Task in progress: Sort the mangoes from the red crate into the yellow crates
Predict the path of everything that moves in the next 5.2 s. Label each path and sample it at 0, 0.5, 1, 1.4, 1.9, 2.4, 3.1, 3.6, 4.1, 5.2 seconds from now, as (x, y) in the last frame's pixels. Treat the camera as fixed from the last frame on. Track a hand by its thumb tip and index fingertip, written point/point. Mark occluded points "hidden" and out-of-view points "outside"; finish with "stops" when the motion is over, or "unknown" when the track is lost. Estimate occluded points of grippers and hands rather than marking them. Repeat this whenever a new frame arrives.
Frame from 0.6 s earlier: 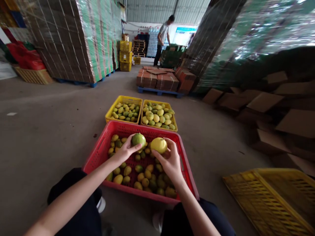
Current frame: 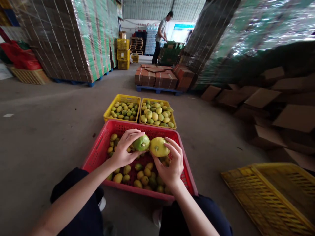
round yellow mango: (159, 147) (157, 147) (155, 146) (151, 148) (154, 147) (153, 148) (156, 153) (155, 160) (152, 154) (141, 140)
round green mango: (141, 143) (140, 142) (140, 141) (133, 143) (135, 144) (135, 147) (129, 142) (133, 153) (132, 145) (137, 150)
left hand: (144, 151)/(145, 134) (142, 149)/(143, 136) (135, 131)/(145, 139) (133, 131)/(139, 139) (132, 135)/(140, 135) (131, 134)/(139, 141) (127, 136)/(130, 137) (135, 141)/(137, 148) (130, 135)/(135, 138) (139, 136)/(142, 138)
right hand: (156, 152)/(164, 143) (158, 146)/(160, 139) (158, 139)/(152, 143) (151, 147)/(149, 140) (148, 151)/(152, 141) (146, 153)/(156, 143) (162, 140)/(154, 145) (156, 146)/(152, 152) (157, 141)/(150, 144) (130, 157)/(137, 142)

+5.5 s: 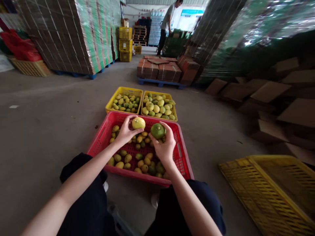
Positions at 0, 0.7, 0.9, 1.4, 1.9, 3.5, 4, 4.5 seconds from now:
round yellow mango: (138, 123) (136, 130) (135, 134) (128, 135) (119, 131) (161, 91) hidden hidden
round green mango: (157, 131) (156, 132) (153, 137) (149, 145) (135, 134) hidden hidden hidden
left hand: (143, 129)/(137, 118) (134, 121)/(142, 121) (133, 126)/(140, 122) (127, 128)/(132, 125) (117, 125)/(121, 122) (161, 86)/(160, 89) (134, 121)/(133, 121) (127, 142)/(127, 142)
right hand: (150, 135)/(158, 123) (160, 128)/(154, 125) (157, 130)/(153, 128) (151, 138)/(148, 137) (138, 120)/(135, 121) (193, 132)/(193, 130) (182, 130)/(184, 128) (173, 132)/(174, 130)

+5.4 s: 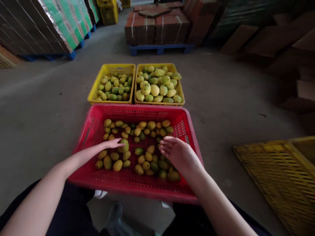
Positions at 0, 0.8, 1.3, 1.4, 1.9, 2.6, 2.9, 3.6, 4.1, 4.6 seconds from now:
large yellow-green mango: (124, 146) (181, 149) (184, 143) (182, 142) (145, 157) (141, 161) (141, 164) (143, 158) (145, 152) (141, 157)
small yellow mango: hidden (137, 132) (139, 133) (136, 131) (110, 152) (108, 155) (109, 162) (114, 157) (125, 148) (114, 146)
left hand: (126, 144)/(125, 140) (140, 139)/(136, 131) (140, 129)/(141, 130) (136, 128)/(138, 130) (106, 147)/(119, 152) (118, 168)/(110, 140) (118, 172)/(111, 146) (113, 162)/(121, 146) (119, 141)/(126, 143) (112, 133)/(120, 138)
right hand: (166, 138)/(165, 139) (184, 132)/(178, 135) (188, 126)/(183, 130) (185, 126)/(181, 129) (147, 148)/(135, 148) (129, 169)/(149, 147) (131, 168)/(145, 154) (140, 157)/(146, 141) (148, 139)/(138, 146) (144, 141)/(136, 143)

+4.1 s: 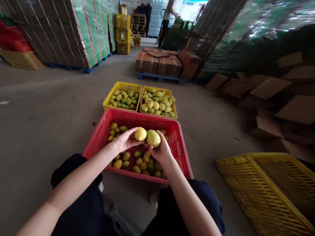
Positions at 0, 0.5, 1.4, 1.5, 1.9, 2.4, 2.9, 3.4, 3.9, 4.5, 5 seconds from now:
large yellow-green mango: (153, 138) (153, 137) (155, 136) (153, 136) (152, 139) (154, 141) (151, 147) (147, 140) (148, 140) (147, 139) (144, 136)
small yellow mango: (140, 134) (134, 131) (133, 132) (132, 132) (130, 132) (132, 137) (132, 142) (127, 131) (132, 132) (129, 132) (137, 137)
left hand: (137, 129)/(141, 131) (134, 123)/(139, 127) (130, 125)/(135, 125) (129, 123)/(133, 125) (129, 124)/(135, 127) (134, 123)/(138, 133) (137, 131)/(140, 141) (126, 125)/(131, 125) (130, 127)/(134, 128) (128, 125)/(136, 127) (135, 128)/(142, 127)
right hand: (155, 131)/(149, 134) (156, 128)/(150, 129) (160, 130)/(155, 129) (160, 130)/(155, 128) (157, 131)/(151, 131) (159, 131)/(153, 132) (153, 140)/(146, 139) (151, 132)/(146, 132) (152, 132)/(150, 133) (149, 131)/(149, 131) (137, 136)/(140, 129)

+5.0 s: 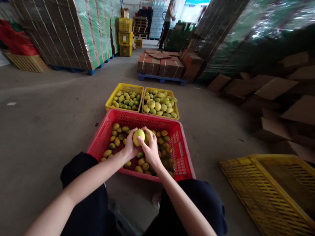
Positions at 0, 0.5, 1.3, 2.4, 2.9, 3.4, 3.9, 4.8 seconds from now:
large yellow-green mango: (146, 136) (143, 131) (135, 135) (134, 132) (136, 133) (137, 129) (136, 129) (126, 126)
small yellow mango: (139, 137) (136, 142) (150, 137) (153, 139) (156, 140) (161, 140) (156, 135) (152, 144)
left hand: (137, 128)/(144, 127) (135, 129)/(141, 129) (129, 125)/(134, 125) (129, 126)/(135, 124) (135, 124)/(142, 126) (132, 122)/(141, 124) (135, 120)/(140, 124) (121, 118)/(131, 116)
right hand: (139, 136)/(142, 129) (132, 150)/(136, 137) (145, 143)/(152, 133) (155, 130)/(153, 132) (160, 129)/(153, 132) (164, 136)/(160, 132) (158, 131)/(155, 130) (153, 136)/(151, 137)

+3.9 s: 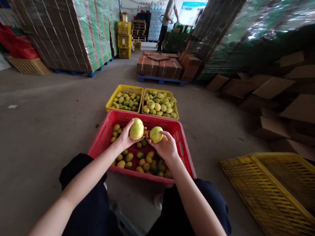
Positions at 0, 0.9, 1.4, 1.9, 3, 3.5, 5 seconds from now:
large yellow-green mango: (136, 129) (128, 126) (114, 123) (110, 127) (149, 99) (152, 105) (152, 105)
small yellow mango: (156, 134) (153, 144) (137, 145) hidden hidden hidden hidden
left hand: (135, 120)/(141, 124) (122, 118)/(131, 116) (107, 120)/(112, 115) (102, 122)/(107, 118) (154, 92)/(152, 95) (144, 111)/(143, 112) (139, 127)/(141, 129)
right hand: (158, 131)/(156, 130) (154, 135)/(151, 137) (137, 135)/(137, 137) (135, 123)/(134, 124) (175, 124)/(171, 126) (166, 128)/(164, 129) (156, 131)/(152, 132)

